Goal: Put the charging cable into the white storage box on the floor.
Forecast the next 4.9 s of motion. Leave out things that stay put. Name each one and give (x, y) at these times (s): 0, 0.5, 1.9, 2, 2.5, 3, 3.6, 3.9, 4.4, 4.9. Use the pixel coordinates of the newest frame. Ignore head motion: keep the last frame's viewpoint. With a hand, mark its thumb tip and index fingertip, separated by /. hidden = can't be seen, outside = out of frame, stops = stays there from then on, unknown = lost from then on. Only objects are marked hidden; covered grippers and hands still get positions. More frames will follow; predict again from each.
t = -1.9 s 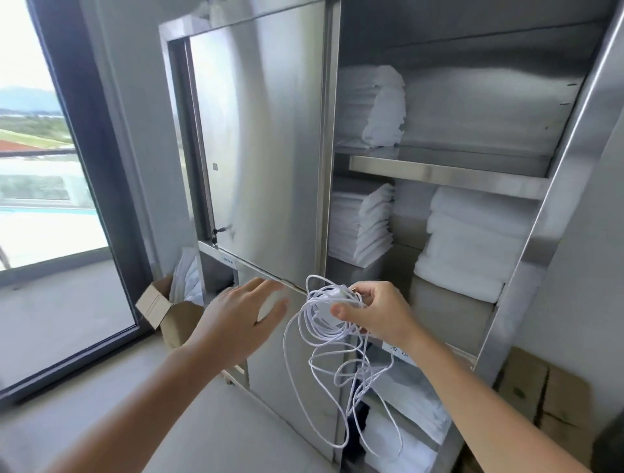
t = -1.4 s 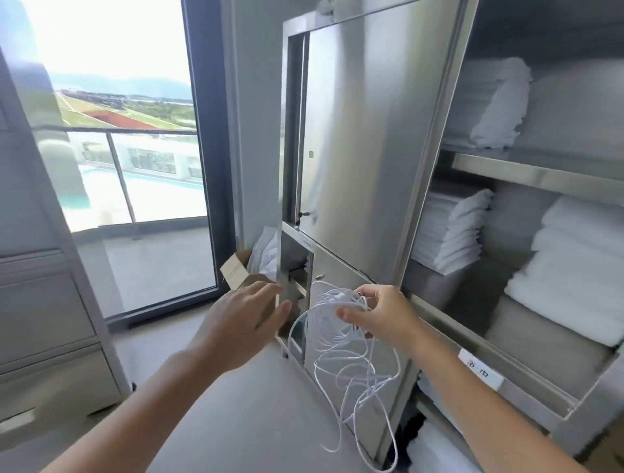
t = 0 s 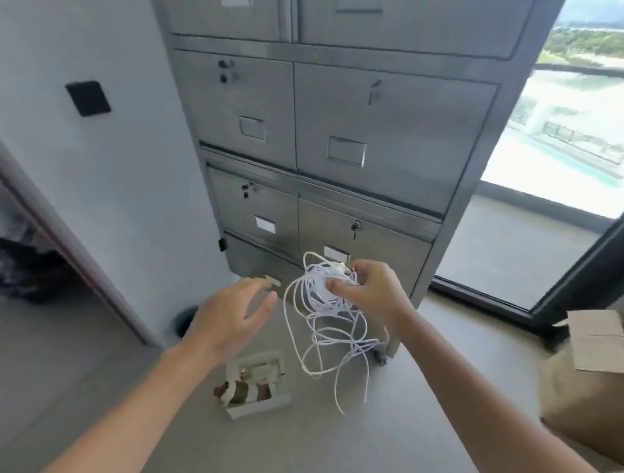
white charging cable: (324, 304) (198, 252) (254, 324) (255, 326) (254, 342) (242, 356) (246, 348) (249, 366) (256, 372) (259, 370)
left hand: (274, 294)/(272, 282) (152, 262)/(154, 266) (239, 351)/(238, 360) (244, 352)/(242, 360) (250, 367)/(246, 373) (240, 364)/(233, 367) (240, 365)/(234, 368) (242, 373)/(236, 377) (244, 380)/(239, 386) (245, 370)/(240, 375)
right hand: (323, 279)/(344, 287) (206, 252)/(222, 255) (257, 328)/(263, 325) (260, 330)/(264, 326) (254, 345)/(256, 341) (233, 357)/(235, 351) (241, 348)/(244, 340) (247, 367)/(251, 363) (252, 383)/(256, 379) (263, 359)/(259, 349)

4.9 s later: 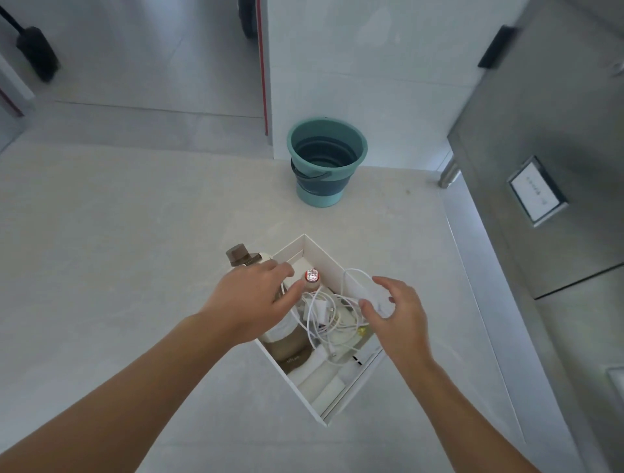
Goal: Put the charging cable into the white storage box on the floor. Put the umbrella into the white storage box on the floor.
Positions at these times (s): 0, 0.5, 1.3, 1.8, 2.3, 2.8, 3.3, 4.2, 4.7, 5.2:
white charging cable: (330, 314) (325, 316) (314, 317) (326, 315) (326, 315) (326, 315) hidden hidden hidden hidden
left hand: (304, 279)/(294, 275) (303, 284)/(291, 280) (297, 281)/(286, 277) (291, 246)/(282, 240) (308, 231)/(292, 223) unknown
right hand: (362, 304)/(375, 280) (304, 353)/(320, 308) (320, 316)/(326, 285) (319, 260)/(326, 232) (341, 225)/(347, 198) unknown

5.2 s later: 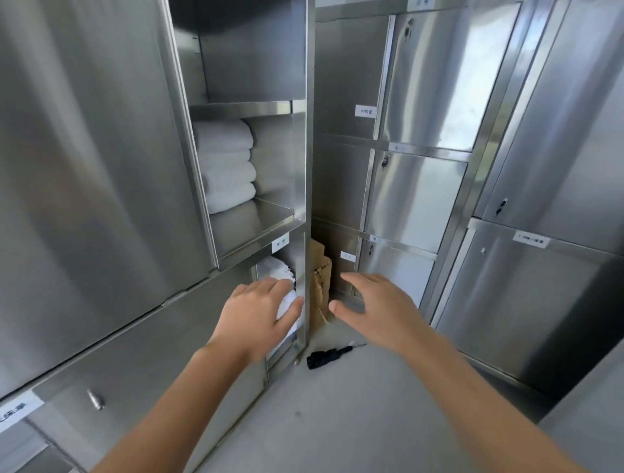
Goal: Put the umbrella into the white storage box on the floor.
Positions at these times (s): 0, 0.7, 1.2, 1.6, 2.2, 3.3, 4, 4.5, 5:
black folded umbrella: (327, 357) (327, 357) (327, 357) (327, 357) (327, 357) (327, 357) (327, 357) (332, 359) (339, 323)
left hand: (296, 298)/(287, 293) (386, 244)/(375, 247) (360, 209)/(354, 210) (360, 198)/(352, 202) (341, 208)/(333, 216) (342, 290)/(338, 298) (330, 354)/(327, 361) (333, 362)/(331, 369) (335, 330)/(332, 338)
right hand: (331, 297)/(341, 267) (404, 246)/(406, 234) (371, 211)/(372, 203) (366, 199)/(364, 194) (344, 207)/(333, 203) (346, 290)/(341, 290) (331, 349)/(324, 344) (335, 363)/(332, 358) (339, 326)/(339, 323)

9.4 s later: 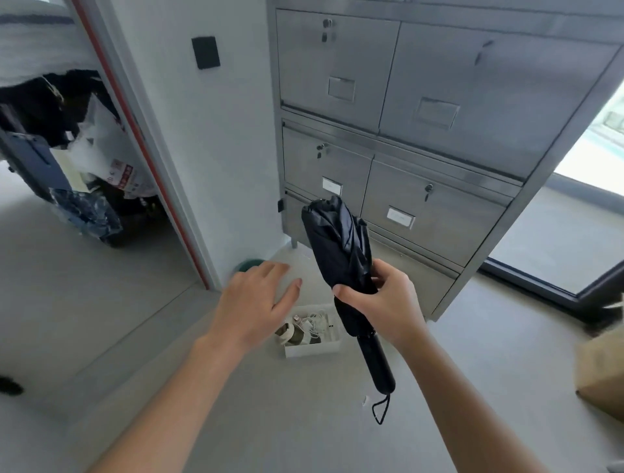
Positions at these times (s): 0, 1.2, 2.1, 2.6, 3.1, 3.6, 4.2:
black folded umbrella: (351, 285) (319, 291) (310, 330) (313, 335) stops
left hand: (297, 280)/(289, 272) (291, 273)/(287, 283) (302, 307)/(300, 314) (310, 286)/(306, 294) (308, 265)/(305, 271) (290, 304)/(282, 305) (286, 314)/(284, 318)
right hand: (335, 290)/(347, 276) (309, 279)/(312, 274) (308, 323)/(308, 315) (318, 294)/(320, 288) (321, 266)/(324, 263) (328, 303)/(336, 299) (330, 313)/(330, 311)

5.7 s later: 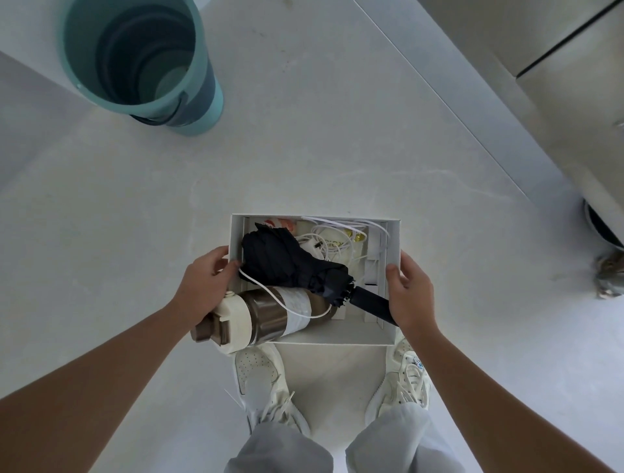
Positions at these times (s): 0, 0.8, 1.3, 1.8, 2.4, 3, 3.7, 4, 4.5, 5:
white charging cable: (328, 243) (328, 243) (328, 243) (328, 243) (324, 242) (340, 253) (344, 257) (346, 260) (359, 296) hidden
black folded umbrella: (314, 274) (314, 274) (314, 274) (314, 274) (318, 266) (322, 276) (322, 278) (322, 281) (324, 321) hidden
white storage box: (315, 280) (317, 285) (317, 285) (317, 285) (314, 284) (316, 293) (316, 295) (316, 299) (316, 361) hidden
left hand: (236, 259)/(240, 259) (235, 260)/(233, 253) (173, 321)/(189, 314) (287, 376)/(287, 371) (320, 344)/(312, 342) (320, 353)/(305, 346) (316, 354)/(311, 350) (315, 361)/(312, 353) (304, 464)/outside unknown
right hand: (393, 267)/(381, 251) (382, 256)/(401, 223) (310, 237)/(307, 194) (327, 227)/(315, 211) (329, 228)/(327, 225) (340, 240)/(341, 241) (343, 253)/(358, 251) (349, 245)/(369, 250) (370, 274)/(380, 287) unknown

